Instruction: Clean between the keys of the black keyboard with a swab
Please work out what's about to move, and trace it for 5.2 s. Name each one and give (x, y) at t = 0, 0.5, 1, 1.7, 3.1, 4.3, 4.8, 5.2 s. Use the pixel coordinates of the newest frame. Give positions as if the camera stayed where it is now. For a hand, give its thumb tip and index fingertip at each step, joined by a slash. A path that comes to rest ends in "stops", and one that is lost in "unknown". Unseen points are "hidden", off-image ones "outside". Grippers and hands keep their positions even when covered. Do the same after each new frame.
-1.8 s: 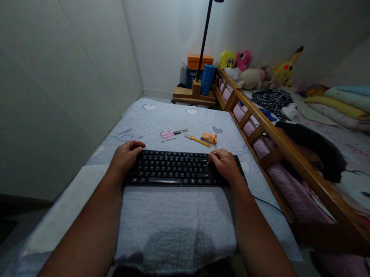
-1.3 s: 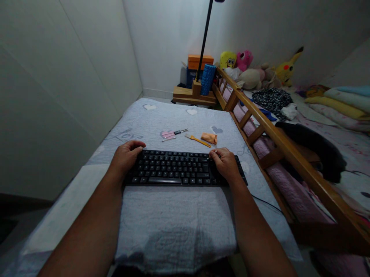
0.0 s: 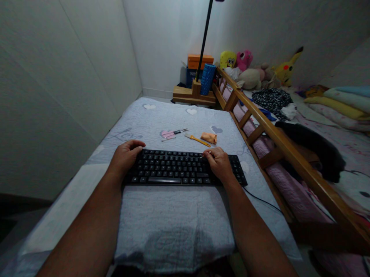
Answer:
right hand: (206, 153)/(202, 156) (210, 152)/(208, 156) (210, 153)/(208, 158) (207, 154)/(206, 161) (202, 154)/(199, 157) (209, 152)/(205, 156) (211, 151)/(208, 157) (211, 153)/(209, 159)

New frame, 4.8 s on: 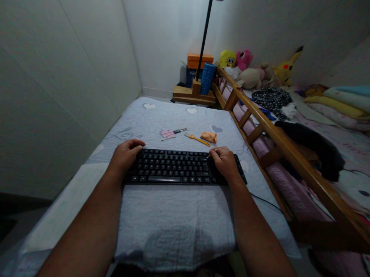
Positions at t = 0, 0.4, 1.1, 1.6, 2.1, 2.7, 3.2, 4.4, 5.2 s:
thin cotton swab: (212, 154) (212, 155) (209, 156) (205, 156) (204, 156) (204, 154) (204, 153) (201, 154) (198, 157)
right hand: (211, 150)/(209, 156) (211, 152)/(209, 158) (208, 153)/(207, 160) (204, 154)/(202, 159) (202, 154)/(200, 160) (202, 153)/(199, 157) (202, 153)/(199, 156) (198, 153)/(194, 156) (197, 155)/(194, 158)

